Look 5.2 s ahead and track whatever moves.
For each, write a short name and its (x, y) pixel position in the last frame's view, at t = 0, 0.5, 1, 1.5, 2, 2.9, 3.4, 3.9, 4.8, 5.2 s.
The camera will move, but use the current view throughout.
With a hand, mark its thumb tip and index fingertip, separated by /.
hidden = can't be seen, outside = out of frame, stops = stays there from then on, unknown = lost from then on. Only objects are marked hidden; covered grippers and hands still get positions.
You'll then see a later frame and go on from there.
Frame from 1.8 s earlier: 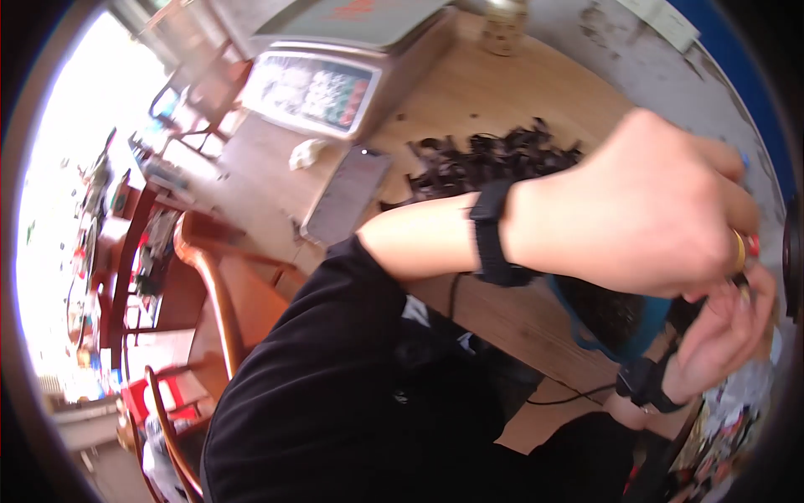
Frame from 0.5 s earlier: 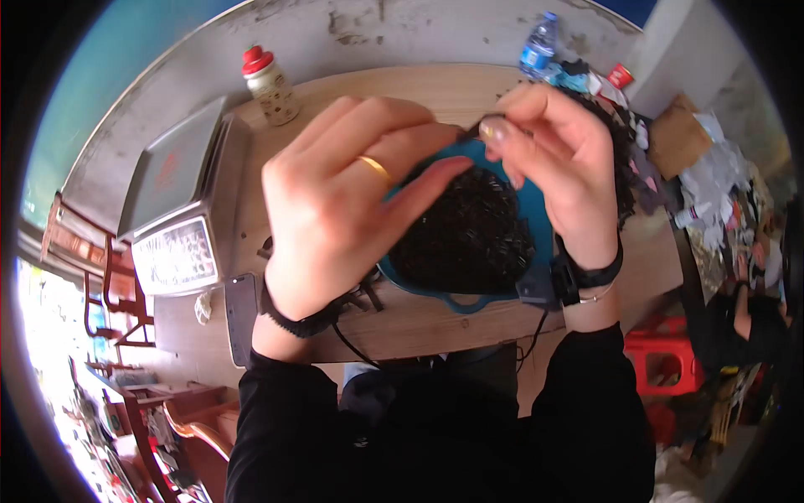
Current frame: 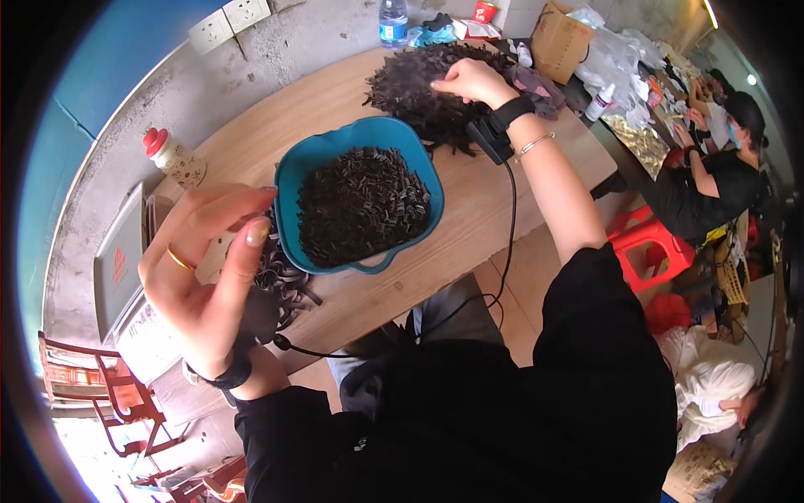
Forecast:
left hand: (267, 222)/(257, 199) (325, 370)/(323, 364) (327, 385)/(329, 393) (343, 371)/(342, 376) (349, 375)/(351, 378) (361, 373)/(366, 375) (353, 376)/(357, 377) (381, 356)/(383, 339) (305, 292)/(303, 288) (324, 295)/(319, 281)
right hand: (436, 86)/(454, 88) (546, 233)/(538, 236) (513, 322)/(516, 334) (456, 263)/(461, 274) (461, 274)/(466, 283) (459, 270)/(460, 275) (491, 305)/(492, 308) (550, 212)/(541, 218) (391, 206)/(389, 201) (366, 243)/(358, 243)

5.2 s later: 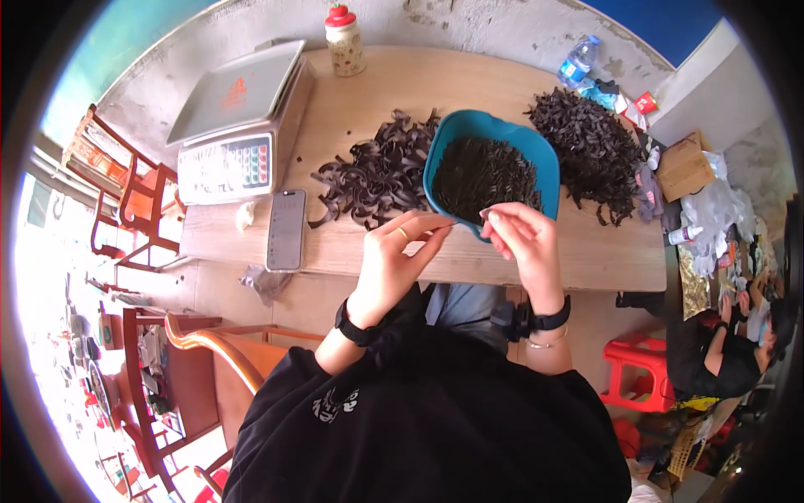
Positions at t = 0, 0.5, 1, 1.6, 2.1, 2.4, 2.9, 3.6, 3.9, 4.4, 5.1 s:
dark ribbon strip: hidden (462, 265) (459, 272) (455, 274) (468, 265) (471, 273) (463, 267) (440, 256) (429, 251) hidden hidden
small black plastic buckle: (485, 215) (479, 258) (474, 264) (466, 270) (472, 264) (476, 270) (458, 270) hidden hidden hidden hidden
left hand: (441, 232)/(446, 220) (447, 275)/(452, 262) (446, 280)/(450, 268) (443, 279)/(446, 268) (446, 273)/(454, 264) (447, 280)/(454, 270) (423, 271)/(426, 264) (446, 241)/(441, 230) (405, 215)/(404, 214) (352, 183)/(347, 189) (385, 162)/(376, 164)
right hand: (494, 218)/(486, 214) (479, 268)/(481, 255) (473, 275)/(475, 265) (469, 280)/(469, 269) (478, 272)/(474, 262) (480, 276)/(489, 254) (467, 275)/(481, 247) (467, 254)/(490, 212) (469, 268)/(480, 235) (501, 418)/(490, 404) (464, 379)/(467, 372)

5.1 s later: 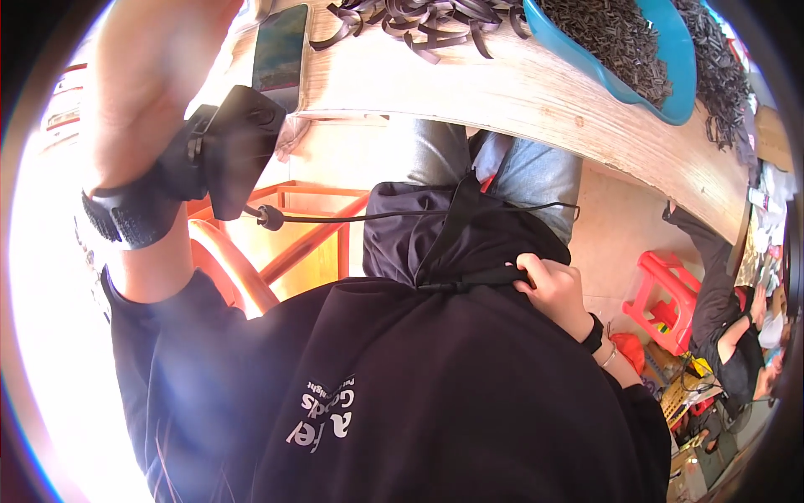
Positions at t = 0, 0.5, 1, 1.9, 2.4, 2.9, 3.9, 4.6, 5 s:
right hand: (520, 276)/(526, 268) (542, 311)/(552, 308) (538, 287)/(543, 285) unknown

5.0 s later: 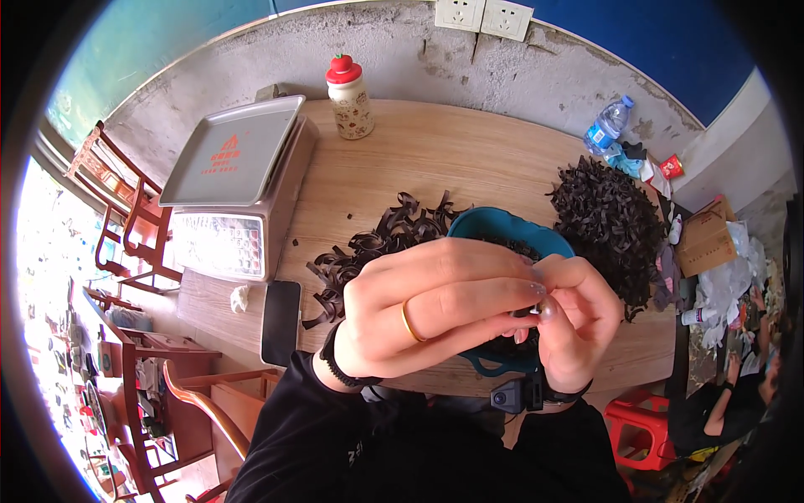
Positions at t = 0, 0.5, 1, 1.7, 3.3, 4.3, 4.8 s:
dark ribbon strip: (528, 311) (532, 284) (523, 292) (524, 309) hidden hidden hidden
small black plastic buckle: (521, 295) (512, 287) (502, 296) hidden hidden hidden hidden
left hand: (511, 316)/(520, 293) (499, 300)/(497, 267) (493, 306)/(487, 279) (505, 308)/(512, 287) (438, 263)/(430, 245) (405, 321)/(407, 316) (409, 331)/(408, 328)
right hand: (530, 306)/(531, 293) (539, 290)/(549, 280) (546, 305)/(549, 292) (534, 296)/(526, 291) (610, 271)/(618, 266) (522, 309)/(527, 306) (535, 312)/(537, 307)

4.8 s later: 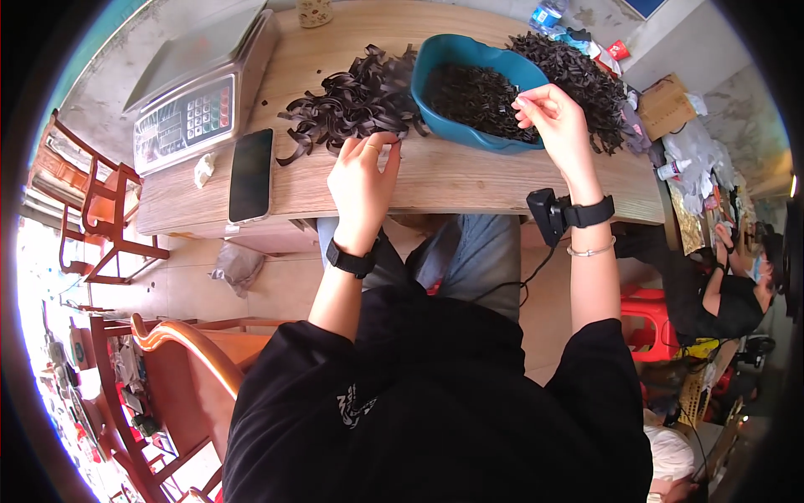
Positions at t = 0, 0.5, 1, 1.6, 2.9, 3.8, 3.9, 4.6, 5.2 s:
dark ribbon strip: (400, 138) (492, 251) (494, 253) (508, 279) (498, 274) (497, 277) (497, 278) (500, 268) (507, 262)
small black plastic buckle: (518, 97) (533, 251) (520, 252) (534, 281) (508, 273) (507, 279) (507, 280) (503, 268) (496, 262)
left hand: (395, 148)/(394, 142) (476, 258)/(483, 243) (461, 256)/(477, 242) (479, 279)/(490, 269) (469, 287)/(482, 266) (465, 305)/(484, 274) (465, 304)/(483, 273) (470, 288)/(484, 265) (471, 270)/(472, 253)
right hand: (521, 102)/(521, 101) (520, 264)/(530, 235) (515, 264)/(522, 250) (508, 293)/(527, 272) (503, 290)/(501, 258) (496, 298)/(500, 258) (497, 299)/(499, 259) (493, 290)/(493, 256) (489, 282)/(502, 254)

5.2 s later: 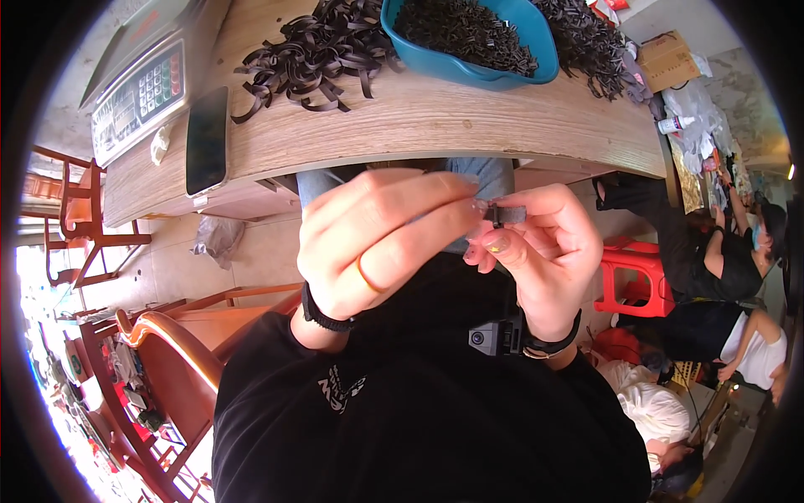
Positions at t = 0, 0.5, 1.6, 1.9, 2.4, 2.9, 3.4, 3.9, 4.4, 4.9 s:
dark ribbon strip: (507, 215) (515, 209) (478, 196) (465, 210) (496, 227) (484, 222) (487, 211) (489, 201) (475, 208) (479, 178)
small black plastic buckle: (494, 215) (500, 207) (477, 209) (470, 210) (494, 227) (487, 223) (478, 214) (470, 206) (468, 207) hidden
left hand: (461, 226)/(462, 204) (450, 221)/(462, 195) (451, 214)/(454, 199) (459, 214)/(436, 202) (457, 250)/(461, 218) (449, 255)/(465, 218) (462, 242)/(464, 216) (458, 222)/(457, 188) (456, 221)/(457, 184) (452, 211)/(451, 171)
right hand: (485, 241)/(500, 204) (487, 234)/(497, 194) (471, 221)/(495, 186) (463, 226)/(489, 193) (478, 250)/(508, 205) (480, 240)/(494, 202) (488, 230)/(481, 216) (510, 209)/(506, 197) (494, 201)/(458, 185) (479, 187)/(469, 181)

